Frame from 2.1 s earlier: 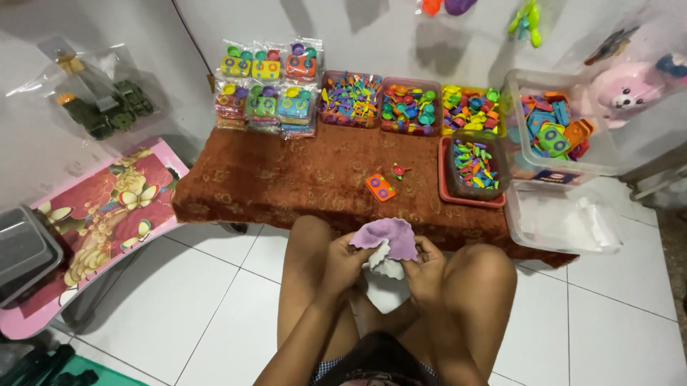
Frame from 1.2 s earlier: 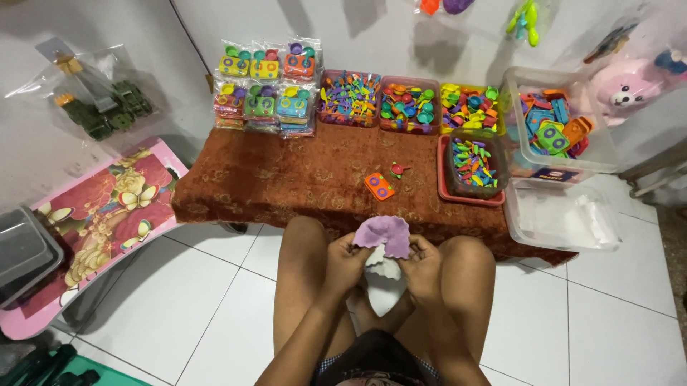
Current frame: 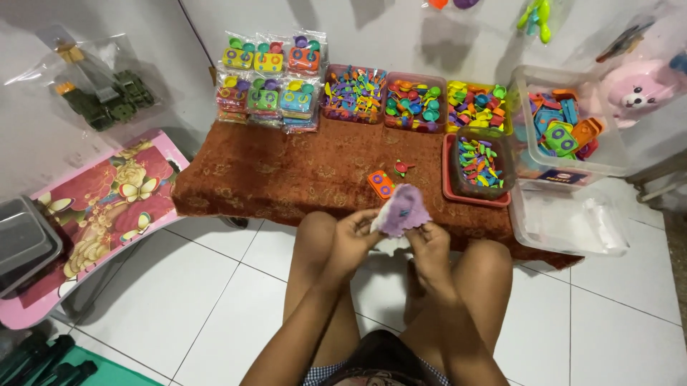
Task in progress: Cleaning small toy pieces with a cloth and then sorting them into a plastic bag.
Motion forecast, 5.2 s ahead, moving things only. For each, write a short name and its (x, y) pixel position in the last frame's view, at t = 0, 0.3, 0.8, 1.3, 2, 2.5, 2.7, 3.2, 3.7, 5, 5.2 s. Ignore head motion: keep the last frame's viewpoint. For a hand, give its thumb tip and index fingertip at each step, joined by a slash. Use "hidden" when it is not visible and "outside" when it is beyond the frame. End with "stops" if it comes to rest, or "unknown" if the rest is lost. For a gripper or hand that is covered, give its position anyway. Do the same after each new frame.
purple and white cloth: (401, 211) (407, 175) (410, 113) (396, 135) (399, 131) (401, 132) (400, 134) (390, 131) (392, 125) (400, 126) (400, 129)
blue toy utensils: (404, 212) (408, 172) (408, 122) (406, 137) (398, 125) (410, 123) (404, 124) (392, 120) (396, 110) (403, 110) (402, 112)
left hand: (389, 235)/(384, 212) (390, 198)/(384, 175) (390, 127)/(392, 124) (399, 132)/(394, 130) (392, 121)/(387, 121) (375, 128)/(384, 128) (402, 143)/(395, 135) (390, 127)/(386, 122) (389, 122)/(385, 117) (400, 127)/(392, 129) (398, 129)/(392, 131)
right hand: (405, 227)/(405, 223) (402, 198)/(410, 191) (417, 141)/(423, 140) (423, 140)/(418, 149) (428, 133)/(424, 133) (417, 136)/(433, 135) (413, 147)/(427, 139) (470, 156)/(491, 119) (491, 109)/(488, 64) (410, 138)/(415, 125) (405, 142)/(414, 127)

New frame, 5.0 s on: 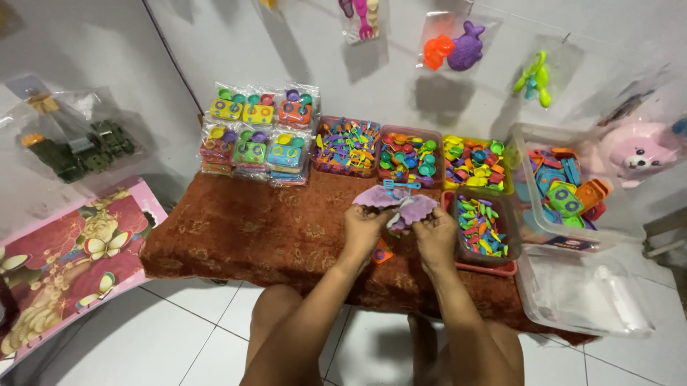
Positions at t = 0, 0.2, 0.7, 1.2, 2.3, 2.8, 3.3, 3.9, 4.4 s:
purple and white cloth: (397, 204) (398, 207) (396, 210) (397, 210) (397, 210) (395, 219) (391, 220) (390, 212) (357, 195)
blue toy utensils: (400, 188) (399, 190) (400, 195) (398, 199) hidden hidden hidden (400, 211) (409, 209)
left hand: (397, 207)/(390, 209) (395, 208)/(389, 211) (393, 213)/(391, 211) (399, 213)/(394, 204) (399, 210)/(398, 207) (399, 213)/(396, 205) (397, 215)/(393, 206) (390, 204)/(389, 209) (345, 185)/(347, 184)
right hand: (408, 215)/(413, 203) (403, 219)/(412, 204) (398, 223)/(406, 212) (407, 227)/(411, 219) (415, 218)/(415, 207) (410, 221)/(413, 211) (408, 223)/(410, 215) (407, 221)/(413, 204) (428, 219)/(427, 217)

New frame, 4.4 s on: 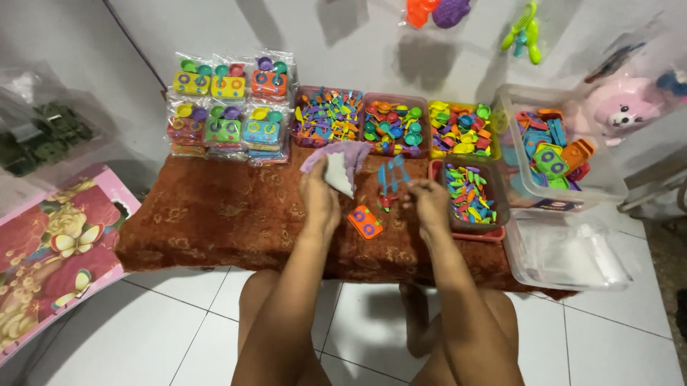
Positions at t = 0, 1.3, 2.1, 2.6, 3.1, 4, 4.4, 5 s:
purple and white cloth: (337, 165) (370, 177) (386, 200) (377, 187) stops
blue toy utensils: (392, 177) (374, 214) hidden hidden hidden hidden hidden hidden
yellow toy pieces: hidden hidden (398, 195) (380, 201) (379, 198) (376, 192) (375, 191) (385, 184)
left hand: (323, 156)/(325, 155) (349, 164)/(355, 160) (373, 173)/(388, 175) (359, 173)/(376, 171) (365, 175)/(377, 176) (367, 176)/(379, 174) (366, 175)/(375, 172) (370, 179)/(378, 174)
right hand: (412, 186)/(411, 183) (474, 197)/(473, 195) (399, 188)/(395, 181) (390, 202)/(380, 200) (398, 193)/(388, 193) (388, 199)/(378, 201) (388, 201)/(380, 200) (393, 195)/(385, 195)

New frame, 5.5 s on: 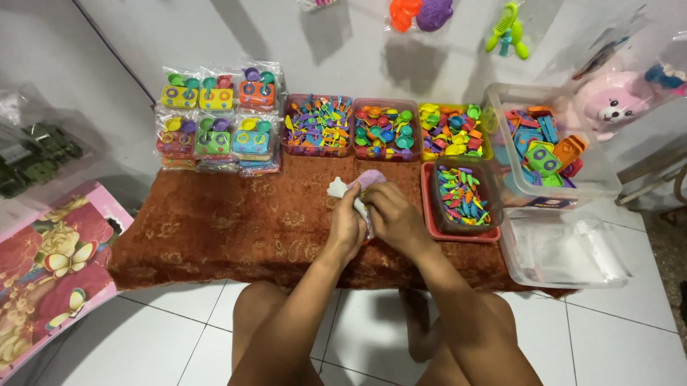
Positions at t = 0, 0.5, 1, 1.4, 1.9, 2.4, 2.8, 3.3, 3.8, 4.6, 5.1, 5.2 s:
purple and white cloth: (363, 191) (358, 190) (360, 192) (366, 194) (366, 194) (368, 196) (371, 197) (390, 216) (374, 203) (373, 197) stops
yellow toy pieces: (382, 211) (389, 225) stops
pinkish-red toy pieces: hidden hidden hidden hidden hidden hidden (469, 198) (392, 209) hidden hidden hidden hidden
left hand: (353, 188)/(362, 186) (354, 191)/(351, 184) (362, 213)/(356, 196) (366, 210)/(360, 195) (365, 207)/(358, 195) (362, 207)/(356, 197) (360, 198)/(358, 193) (372, 190)/(380, 190) (360, 190)/(368, 188) stops
right hand: (372, 203)/(363, 205) (403, 208)/(400, 207) (453, 215)/(453, 215) (457, 200)/(451, 200) (460, 215)/(457, 216) (458, 216)/(457, 218) (473, 202)/(469, 196) (400, 200)/(399, 188) (380, 215)/(371, 214) (387, 205)/(375, 204) (385, 203)/(372, 203) (381, 209)/(369, 209)

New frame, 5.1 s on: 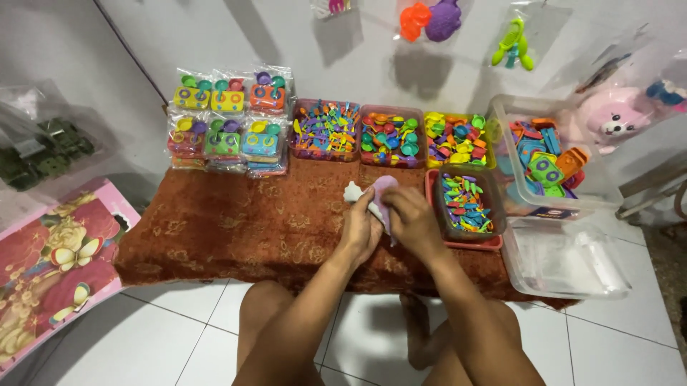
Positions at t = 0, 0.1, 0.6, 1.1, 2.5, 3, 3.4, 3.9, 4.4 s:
purple and white cloth: (379, 198) (378, 199) (379, 201) (357, 193) (310, 202) stops
pinkish-red toy pieces: hidden hidden hidden (407, 197) (404, 224) stops
small clear plastic bag: hidden hidden hidden hidden hidden (543, 243) (552, 240) (528, 220) (396, 220)
left hand: (370, 190)/(379, 183) (369, 191)/(378, 185) (370, 193)/(380, 186) (361, 189)/(362, 202) unknown
right hand: (393, 203)/(380, 203) (389, 209)/(377, 208) (394, 202)/(385, 200) (411, 199)/(408, 195) (540, 252)/(537, 251) (565, 232)/(570, 230) (579, 224)/(578, 223) (529, 195)/(525, 196) (425, 160)/(404, 170)

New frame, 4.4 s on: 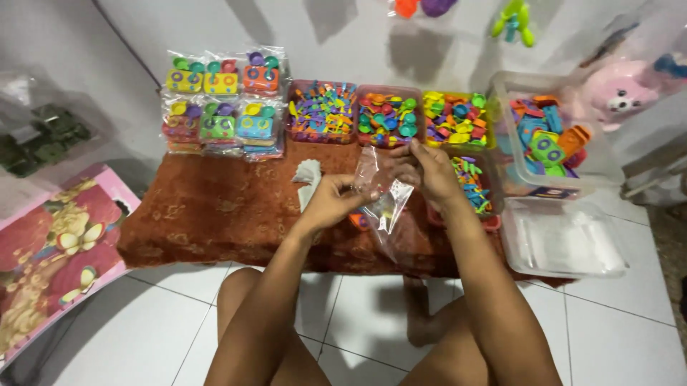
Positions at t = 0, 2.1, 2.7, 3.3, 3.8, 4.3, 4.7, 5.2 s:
small clear plastic bag: (386, 202) (348, 200) (358, 207) (367, 219) (375, 227) (375, 225) (376, 222) (375, 202)
orange toy stove: (359, 220) hidden (394, 125) (398, 144) (398, 158) (390, 177) (389, 189) (375, 178)
left hand: (377, 200)/(374, 192) (349, 177)/(351, 167) (371, 185)/(369, 173) (379, 187)/(385, 183) (382, 181)/(388, 183) (383, 184)/(387, 184) (379, 180)/(383, 181) (360, 165)/(367, 164)

